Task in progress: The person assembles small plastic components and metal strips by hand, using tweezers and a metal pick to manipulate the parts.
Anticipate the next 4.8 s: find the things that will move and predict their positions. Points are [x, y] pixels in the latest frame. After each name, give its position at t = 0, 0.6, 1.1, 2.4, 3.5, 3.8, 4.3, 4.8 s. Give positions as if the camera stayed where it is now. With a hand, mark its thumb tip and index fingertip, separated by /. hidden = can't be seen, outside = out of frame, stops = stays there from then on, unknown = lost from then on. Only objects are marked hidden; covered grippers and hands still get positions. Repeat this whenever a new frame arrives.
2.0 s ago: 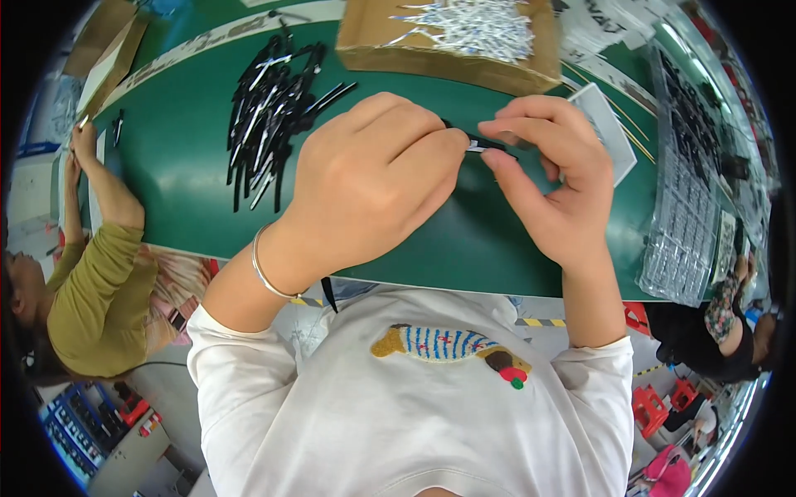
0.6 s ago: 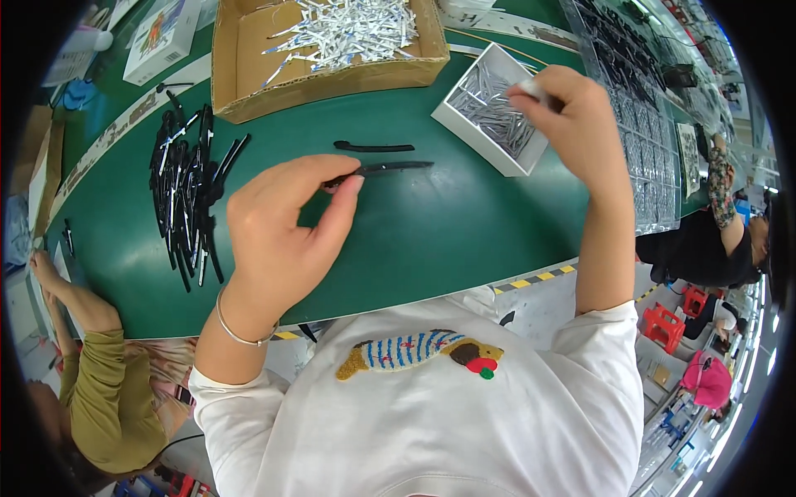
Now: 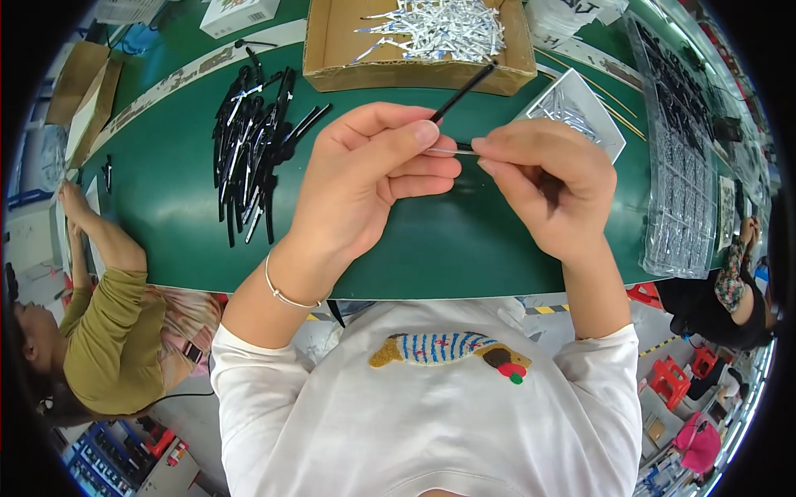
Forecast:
black plastic arm with round end: [448, 106] [453, 123] [452, 125] [458, 136] [464, 148] [466, 148] [469, 150] [474, 153]
thin silver strip: [458, 152] [492, 150] [531, 142] [486, 141] [499, 149] [503, 147] [502, 155] [510, 157]
metal tweezers: [549, 186] [575, 191] [571, 177] [535, 158] [535, 165] [536, 166] [537, 168] [538, 177]
left hand: [415, 126]/[431, 114] [421, 140]/[419, 118] [422, 143]/[414, 124] [428, 148]/[431, 143] [432, 164]/[434, 143] [436, 168]/[434, 146] [436, 173]/[435, 144] [436, 173]/[438, 151]
right hand: [489, 164]/[483, 149] [513, 164]/[516, 151] [508, 149]/[518, 143] [476, 147]/[491, 142] [492, 155]/[501, 141] [495, 154]/[507, 142] [497, 159]/[508, 148] [500, 163]/[512, 152]

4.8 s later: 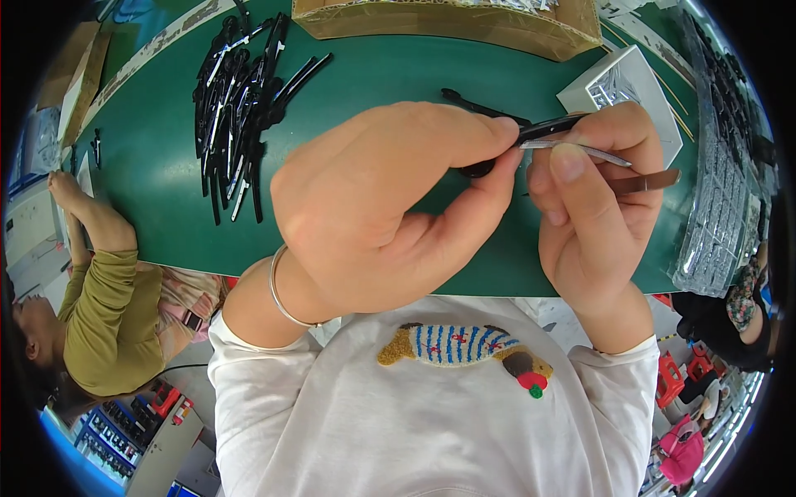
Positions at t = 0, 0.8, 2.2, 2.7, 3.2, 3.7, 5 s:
black plastic arm with round end: [526, 133] [522, 129] [525, 131] [523, 127] [508, 121] [516, 144] [533, 152]
thin silver strip: [577, 148] [574, 146] [572, 149] [567, 137] [512, 95] [537, 120] [551, 142]
metal tweezers: [612, 185] [610, 182] [610, 187] [609, 168] [602, 153] [594, 136] [635, 163]
left hand: [468, 152]/[476, 124] [469, 147]/[482, 122] [481, 146]/[496, 135] [484, 148]/[498, 139] [492, 172]/[488, 124] [490, 154]/[502, 125] [494, 175]/[504, 145]
right hand: [564, 154]/[579, 141] [563, 156]/[575, 137] [554, 160]/[579, 152] [547, 147]/[577, 142] [523, 137]/[552, 153] [559, 128]/[543, 115] [588, 130]/[559, 124]

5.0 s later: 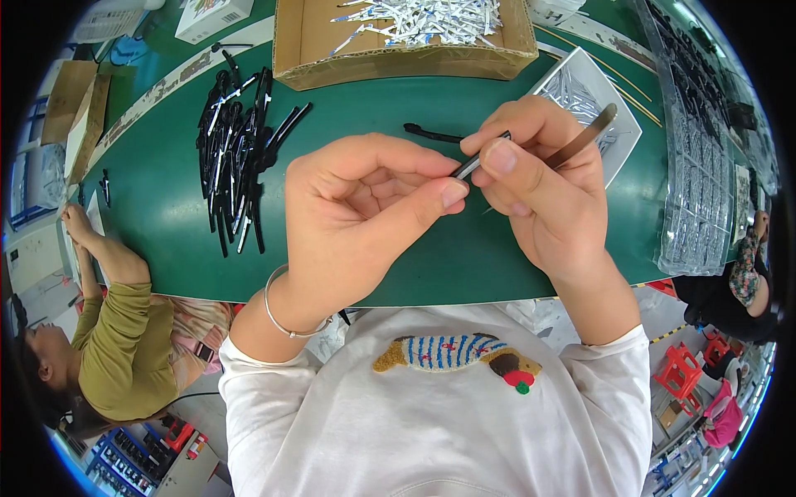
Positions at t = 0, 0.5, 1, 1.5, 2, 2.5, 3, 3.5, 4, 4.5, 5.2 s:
black plastic arm with round end: [465, 170] [458, 168] [459, 169] [463, 173] [465, 177] [465, 179] [454, 170] [423, 165] [429, 178] [445, 192] [444, 202]
thin silver strip: [480, 159] [474, 150] [476, 151] [477, 155] [480, 160] [478, 160] [462, 160] hidden hidden hidden hidden
metal tweezers: [552, 160] [546, 161] [528, 164] [546, 160] [555, 166] [557, 168] [549, 175] [581, 159] [568, 223] [537, 266] [519, 280]
left hand: [442, 194]/[444, 168] [448, 188]/[441, 172] [444, 188]/[442, 174] [449, 195]/[444, 181] [450, 199]/[449, 181] [446, 200]/[445, 183] [450, 186]/[449, 154] [415, 186]/[419, 160] [419, 193]/[424, 164] [412, 201]/[435, 167] [412, 212]/[435, 178]
right hand: [503, 143]/[480, 143] [491, 142]/[464, 141] [481, 161]/[472, 163] [497, 138]/[464, 125] [499, 146]/[468, 124] [495, 142]/[468, 125] [477, 152]/[449, 140] [628, 114]/[569, 143] [540, 240]/[551, 206] [524, 277]/[525, 255] [491, 278]/[503, 281]

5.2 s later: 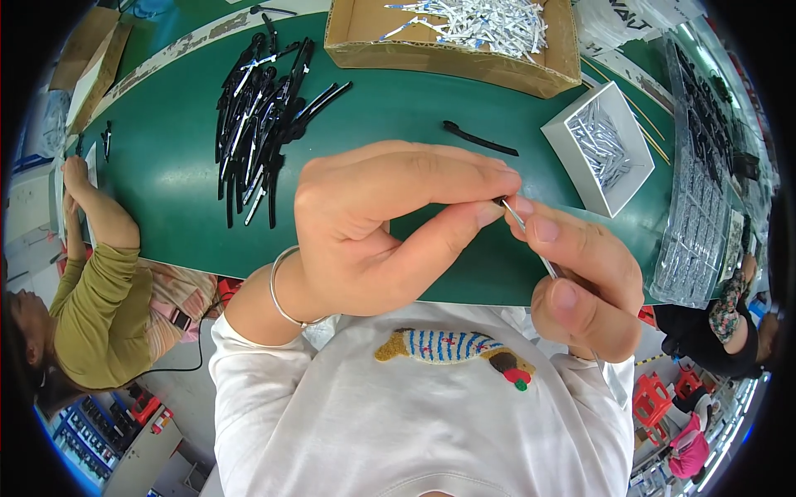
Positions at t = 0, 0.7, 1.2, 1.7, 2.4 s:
black plastic arm with round end: [500, 200] [501, 200] [501, 199] [481, 176] [447, 158]
metal tweezers: [560, 281] [560, 288] [605, 257] [621, 209] [574, 149]
right hand: [528, 277]/[553, 279] [536, 300]/[550, 293] [581, 258]/[586, 233] [570, 199]/[562, 165] [566, 208]/[554, 151]

